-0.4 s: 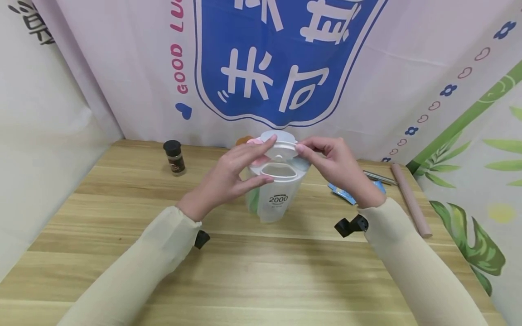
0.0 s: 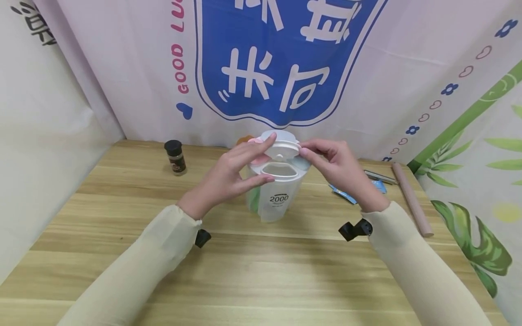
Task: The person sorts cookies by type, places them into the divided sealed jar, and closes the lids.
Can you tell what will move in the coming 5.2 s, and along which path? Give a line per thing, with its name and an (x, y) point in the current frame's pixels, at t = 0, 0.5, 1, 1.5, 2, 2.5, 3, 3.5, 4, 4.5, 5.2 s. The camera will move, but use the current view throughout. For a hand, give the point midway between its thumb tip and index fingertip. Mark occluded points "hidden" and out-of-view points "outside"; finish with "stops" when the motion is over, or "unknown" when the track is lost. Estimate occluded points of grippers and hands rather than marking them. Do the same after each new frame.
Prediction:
blue cookie packet: (347, 197) (347, 197) (349, 195) (348, 195) (348, 195) (350, 196) (348, 194) (341, 184) (337, 161) (323, 156) (293, 158)
right hand: (290, 151) (321, 156) (333, 180) (336, 188) (336, 187) (338, 187) (340, 187) (336, 178) (337, 159) (324, 152) (298, 156)

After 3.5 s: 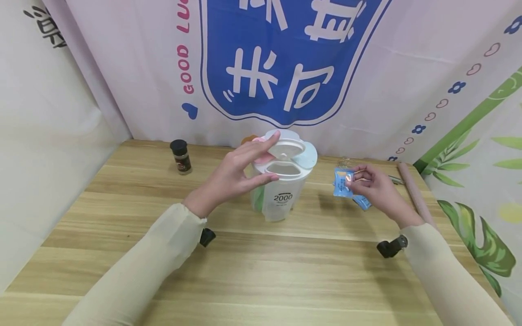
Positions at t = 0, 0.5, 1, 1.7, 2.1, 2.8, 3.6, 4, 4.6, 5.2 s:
blue cookie packet: (345, 183) (341, 160) (326, 154) (296, 156) (284, 166) hidden hidden hidden hidden hidden
right hand: (341, 178) (341, 159) (328, 151) (302, 155) (290, 167) (284, 177) (284, 177) (287, 175) (326, 171) (335, 178)

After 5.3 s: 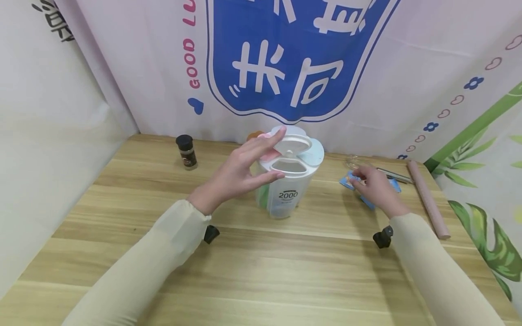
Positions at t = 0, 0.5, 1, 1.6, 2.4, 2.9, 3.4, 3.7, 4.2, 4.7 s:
blue cookie packet: (348, 182) (349, 181) (350, 184) (350, 184) (348, 183) (348, 163) (346, 143) (329, 144) (301, 152) (289, 164)
right hand: (343, 177) (343, 183) (343, 182) (343, 180) (342, 177) (344, 159) (344, 139) (329, 140) (302, 151) (287, 165)

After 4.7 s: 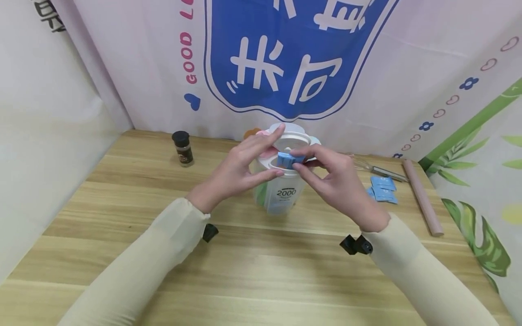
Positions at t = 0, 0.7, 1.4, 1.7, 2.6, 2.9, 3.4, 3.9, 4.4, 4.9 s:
right hand: (286, 163) (284, 172) (288, 170) (305, 166) (376, 190) (375, 195) (370, 196) (369, 198) stops

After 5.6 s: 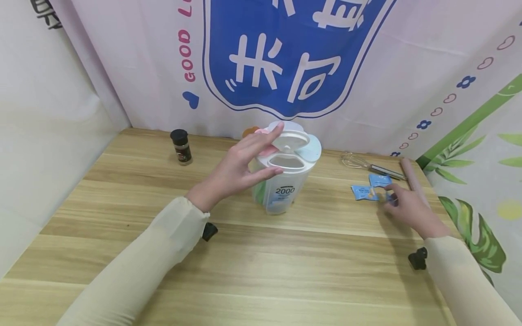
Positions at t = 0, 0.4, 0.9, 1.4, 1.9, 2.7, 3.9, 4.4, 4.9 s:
blue cookie packet: (391, 197) (396, 194) (379, 192) (360, 179) (346, 163) (317, 145) (290, 160) (285, 163) (287, 163)
right hand: (379, 196) (385, 194) (378, 186) (359, 176) (345, 161) (322, 145) (292, 164) stops

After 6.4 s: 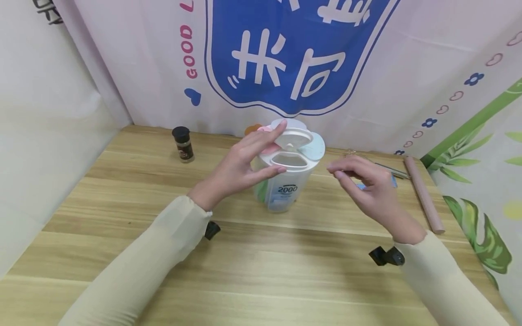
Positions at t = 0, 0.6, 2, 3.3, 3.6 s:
blue cookie packet: (361, 187) (363, 190) (364, 192) (369, 204) (370, 204)
right hand: (326, 173) (355, 188) (357, 189) (360, 197) (362, 196)

